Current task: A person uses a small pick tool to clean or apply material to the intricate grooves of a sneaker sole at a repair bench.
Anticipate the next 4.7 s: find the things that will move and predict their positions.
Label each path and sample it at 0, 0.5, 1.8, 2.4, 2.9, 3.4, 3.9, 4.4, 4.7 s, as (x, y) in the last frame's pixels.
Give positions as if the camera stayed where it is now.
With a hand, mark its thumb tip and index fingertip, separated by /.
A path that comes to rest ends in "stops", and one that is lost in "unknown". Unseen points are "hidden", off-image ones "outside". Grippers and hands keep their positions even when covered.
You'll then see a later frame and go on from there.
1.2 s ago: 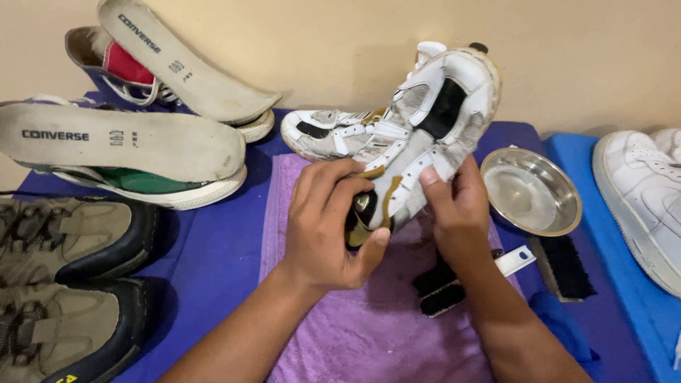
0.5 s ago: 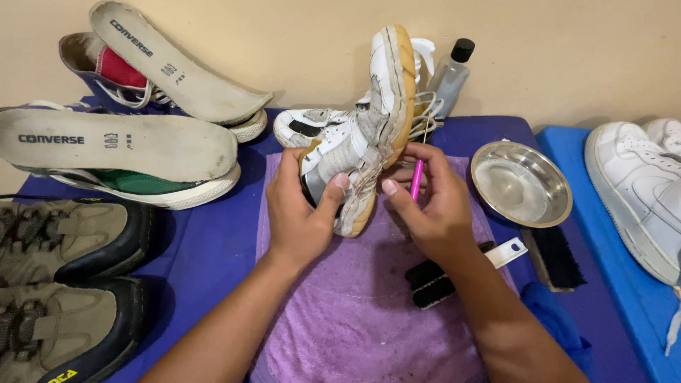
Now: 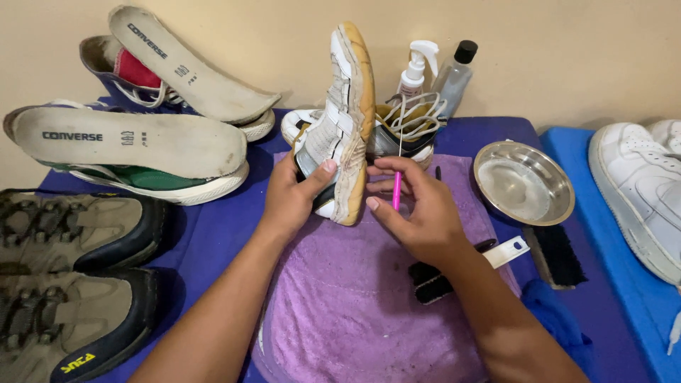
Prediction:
white sneaker with tan sole: (340, 128) (345, 133) (347, 148) (348, 152) (349, 147) (332, 143) stops
pink-handled pick tool: (398, 181) (417, 171) (468, 226) (454, 192) (417, 205) (418, 204) (419, 205) (418, 201) (413, 200)
left hand: (338, 156)/(331, 153) (347, 164)/(333, 138) (326, 147)/(346, 144) (326, 143)/(354, 147) (322, 140)/(353, 143) (310, 139)/(335, 136) (305, 140)/(331, 136) (302, 142)/(329, 138) (298, 142)/(328, 133)
right hand: (371, 201)/(379, 162) (391, 184)/(396, 150) (442, 215)/(425, 175) (437, 191)/(449, 180) (401, 211)/(414, 193) (401, 208)/(427, 192) (397, 209)/(424, 200) (398, 206)/(425, 197) (395, 201)/(419, 198)

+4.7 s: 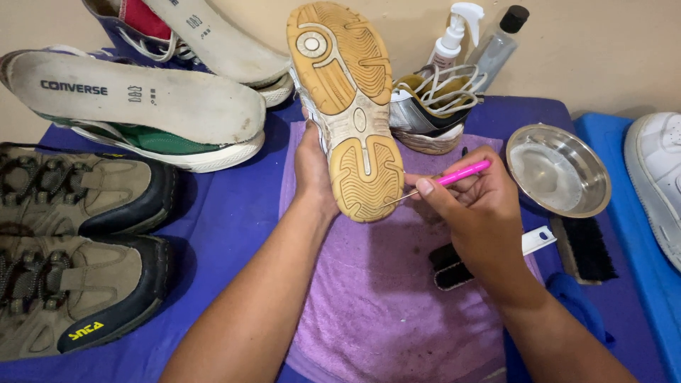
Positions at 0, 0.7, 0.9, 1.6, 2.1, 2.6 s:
white sneaker with tan sole: (350, 112) (349, 111) (350, 110) (352, 109) (355, 115) (366, 119)
pink-handled pick tool: (443, 182) (445, 178) (447, 184) (448, 186) (437, 188) (461, 173)
left hand: (315, 111)/(347, 103) (322, 112)/(343, 107) (321, 111)/(345, 105) (321, 112)/(347, 105) (331, 112)/(351, 106) (335, 113)/(367, 109)
right hand: (422, 182)/(450, 180) (425, 179)/(449, 166) (430, 192)/(451, 177) (437, 189)/(450, 183) (428, 179)/(431, 183) (473, 157)/(447, 171)

